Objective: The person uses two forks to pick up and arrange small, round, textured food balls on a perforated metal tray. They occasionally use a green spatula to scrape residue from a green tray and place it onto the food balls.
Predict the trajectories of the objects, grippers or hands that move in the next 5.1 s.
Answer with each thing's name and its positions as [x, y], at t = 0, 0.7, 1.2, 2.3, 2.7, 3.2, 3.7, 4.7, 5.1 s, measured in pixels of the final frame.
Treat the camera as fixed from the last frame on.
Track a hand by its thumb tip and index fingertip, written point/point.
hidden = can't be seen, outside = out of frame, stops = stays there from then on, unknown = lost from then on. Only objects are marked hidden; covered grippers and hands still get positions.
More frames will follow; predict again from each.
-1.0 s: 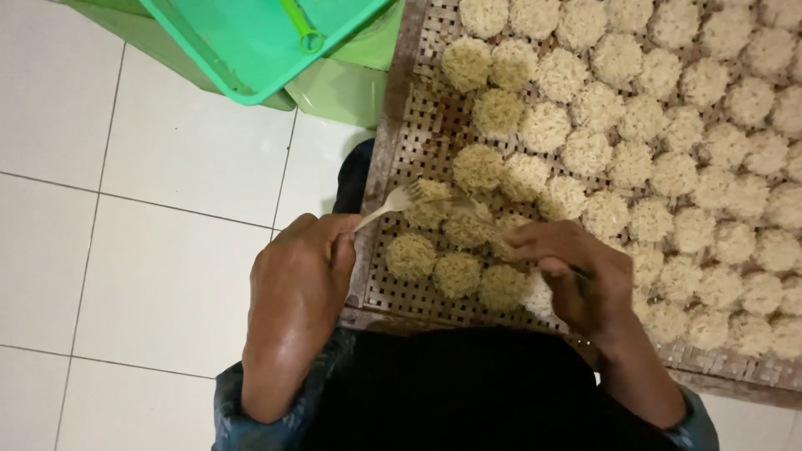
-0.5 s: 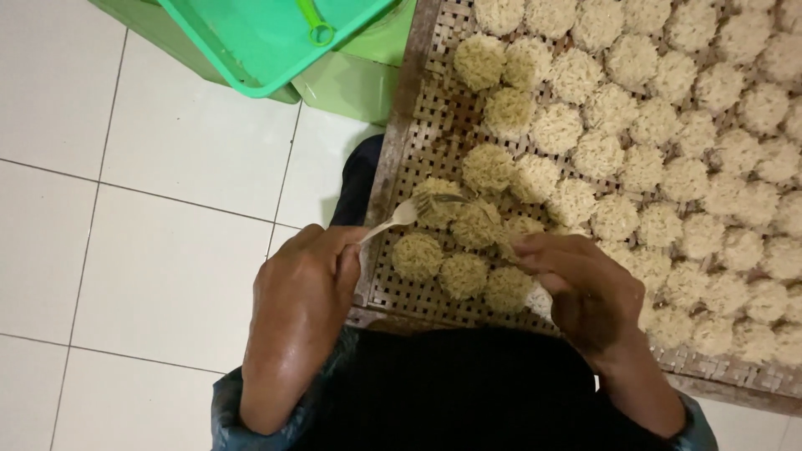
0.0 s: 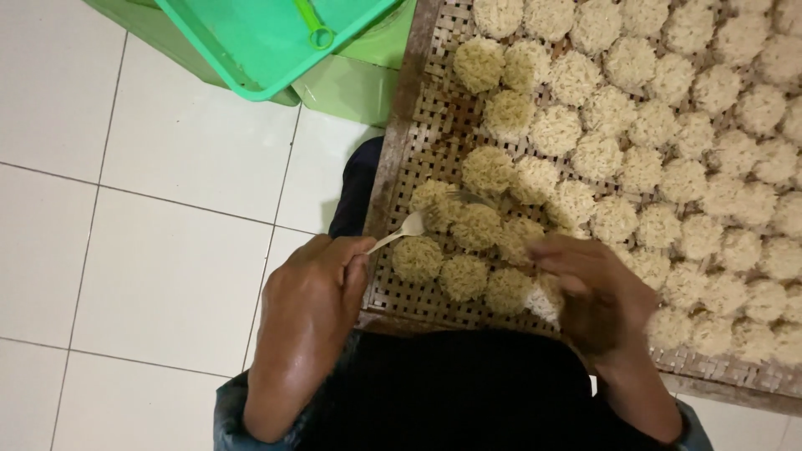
cream plastic fork: [386, 241] [342, 232] [333, 233] [361, 245] [367, 249] [385, 250] [389, 248] [395, 246] [398, 243]
metal fork: [516, 228] [494, 225] [476, 242] [526, 245] [529, 253] [519, 255] [511, 259] [528, 258] [546, 260]
left hand: [360, 263]/[366, 248] [314, 263]/[318, 240] [306, 264]/[308, 244] [334, 271]/[338, 254] [339, 275]/[347, 257] [362, 270]/[372, 258] [361, 270]/[369, 255] [369, 268]/[379, 248] [373, 264]/[376, 247]
right hand: [548, 275]/[545, 265] [533, 271]/[518, 267] [520, 255]/[505, 255] [563, 277]/[553, 269] [591, 289]/[577, 265] [574, 310]/[562, 293] [548, 297]/[536, 288] [573, 300]/[556, 288] [581, 303]/[572, 290]

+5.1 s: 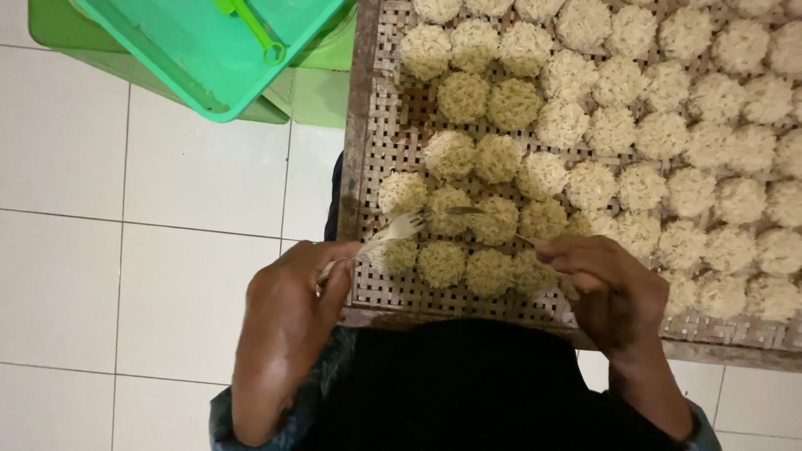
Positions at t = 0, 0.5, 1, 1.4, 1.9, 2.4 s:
cream plastic fork: [372, 246] [387, 246] [399, 257] [404, 257] stops
metal fork: [526, 241] [561, 238] [568, 247] [557, 254] [541, 249] [549, 242]
left hand: [349, 270]/[352, 252] [356, 272]/[364, 255] [375, 280]/[381, 263] [379, 279]/[385, 262] [383, 274]/[387, 259] [384, 277]/[393, 257]
right hand: [565, 280]/[557, 268] [629, 275]/[609, 266] [635, 294]/[616, 285] [594, 282]/[593, 273] [577, 273]/[564, 268] [594, 262]/[584, 255]

